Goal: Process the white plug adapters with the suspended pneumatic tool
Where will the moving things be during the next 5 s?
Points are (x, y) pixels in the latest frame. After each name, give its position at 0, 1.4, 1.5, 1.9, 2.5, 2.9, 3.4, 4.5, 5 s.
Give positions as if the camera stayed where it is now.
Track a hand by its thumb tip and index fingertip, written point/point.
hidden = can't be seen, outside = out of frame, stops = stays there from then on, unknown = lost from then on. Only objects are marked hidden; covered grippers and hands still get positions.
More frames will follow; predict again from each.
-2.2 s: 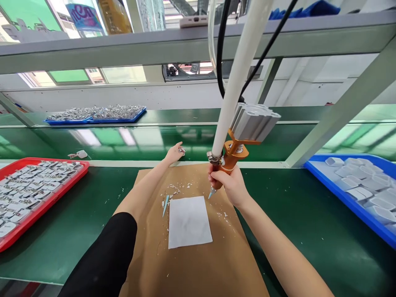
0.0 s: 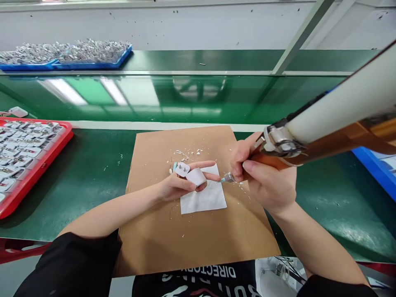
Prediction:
orange pneumatic glue dispenser: (306, 147) (314, 152) (314, 152) (310, 154) (307, 156) (309, 156) (309, 158) stops
white plug adapter: (196, 177) (202, 189) (203, 191) (201, 191) (199, 194) (199, 194) stops
left hand: (198, 187)/(215, 164) (216, 192)/(221, 182) (218, 195)/(223, 182) (217, 196)/(224, 177) (216, 198)/(220, 182) (216, 198)/(220, 182) (216, 198)/(220, 180) (211, 195)/(211, 181) (211, 196)/(211, 182)
right hand: (237, 159)/(245, 160) (232, 169)/(238, 166) (231, 169)/(236, 167) (233, 170)/(237, 170) (235, 169)/(239, 177) (235, 168)/(238, 175) (235, 169)/(241, 176) (236, 170)/(238, 171) (235, 170)/(239, 171)

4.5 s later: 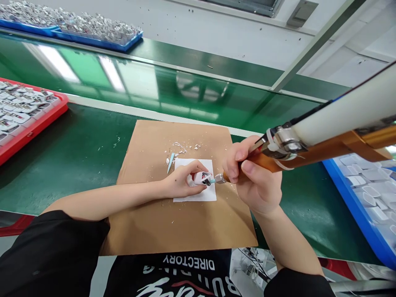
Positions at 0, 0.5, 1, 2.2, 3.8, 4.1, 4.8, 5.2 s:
orange pneumatic glue dispenser: (303, 151) (303, 152) (303, 153) (294, 141) (278, 132) (281, 144) (295, 139) (312, 155)
white plug adapter: (203, 178) (202, 179) (204, 179) (200, 174) (62, 82) stops
left hand: (204, 188)/(206, 175) (203, 188)/(205, 176) (204, 188)/(208, 176) (197, 179)/(203, 169) unknown
right hand: (240, 158)/(241, 160) (238, 159)/(241, 160) (238, 159)/(247, 166) (241, 152)/(242, 153) (242, 148)/(238, 146) (236, 157)/(234, 156) (246, 150)/(247, 149) (257, 171)/(255, 165)

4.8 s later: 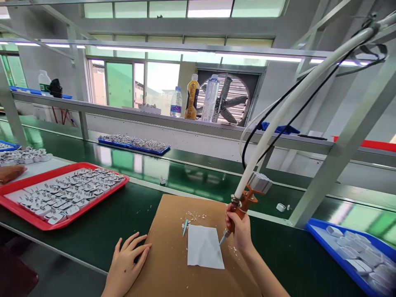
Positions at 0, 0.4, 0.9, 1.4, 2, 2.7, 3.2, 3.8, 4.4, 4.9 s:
orange pneumatic glue dispenser: (244, 204) (252, 211) (263, 222) (242, 201) (246, 202) (235, 191) (248, 219) (259, 213) (237, 196) (242, 200)
white plug adapter: (281, 207) (281, 207) (281, 207) (281, 207) (281, 207) hidden hidden (214, 195) (195, 203) (199, 215)
left hand: (148, 248)/(153, 245) (146, 249)/(150, 247) (145, 251)/(149, 249) (145, 245)/(150, 245) (145, 247)/(147, 232) (181, 223)/(184, 216) unknown
right hand: (226, 210)/(227, 210) (233, 221)/(233, 220) (244, 232)/(243, 229) (225, 210)/(226, 208) (231, 207)/(233, 207) (219, 199)/(221, 199) (231, 223)/(229, 221) (234, 218)/(235, 223) (218, 202)/(218, 204) (222, 206)/(223, 207)

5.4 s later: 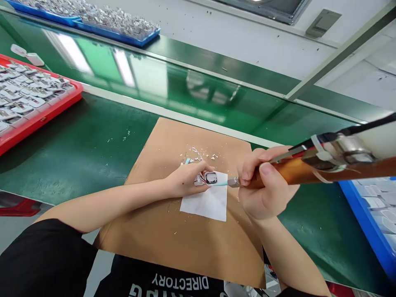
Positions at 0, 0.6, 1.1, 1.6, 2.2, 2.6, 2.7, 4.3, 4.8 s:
orange pneumatic glue dispenser: (325, 165) (317, 163) (315, 165) (315, 167) (318, 165) (318, 167) (319, 167) (335, 152) (309, 140)
white plug adapter: (210, 177) (210, 179) (210, 179) (211, 179) (209, 180) (211, 181) (213, 181) (200, 133) hidden
left hand: (209, 186)/(211, 174) (213, 190)/(219, 174) (214, 191)/(216, 175) (214, 191)/(216, 175) (209, 188)/(217, 176) (209, 187)/(218, 176) (209, 187)/(218, 176) (198, 136)/(191, 129) unknown
right hand: (261, 160)/(262, 160) (262, 160)/(258, 154) (268, 156)/(260, 172) (267, 157)/(259, 170) (267, 158)/(257, 166) (266, 157)/(258, 176) (265, 157)/(257, 177) (256, 151)/(254, 165) (252, 152)/(248, 158)

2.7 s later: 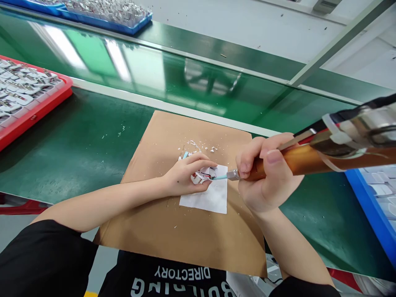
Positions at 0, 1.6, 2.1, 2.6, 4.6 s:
orange pneumatic glue dispenser: (331, 152) (349, 135) (318, 123) (315, 123) (289, 136)
left hand: (209, 180)/(217, 168) (196, 128)/(189, 121) unknown
right hand: (267, 145)/(258, 167) (257, 139)/(255, 154) (253, 140)/(248, 147) (252, 139)/(248, 151) (249, 152)/(233, 151)

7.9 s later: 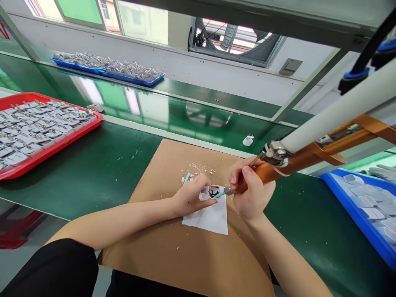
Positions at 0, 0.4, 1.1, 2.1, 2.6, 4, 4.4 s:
orange pneumatic glue dispenser: (294, 158) (290, 163) (268, 161) (267, 162) (270, 163) (278, 159) (292, 157)
white plug adapter: (213, 191) (214, 194) (213, 192) (212, 192) (213, 192) (205, 176) (187, 127)
left hand: (216, 201)/(209, 192) (217, 202)/(217, 189) (216, 200)/(213, 187) (210, 198)/(213, 187) (210, 198)/(214, 187) (204, 182)/(206, 173) (188, 132)/(187, 127)

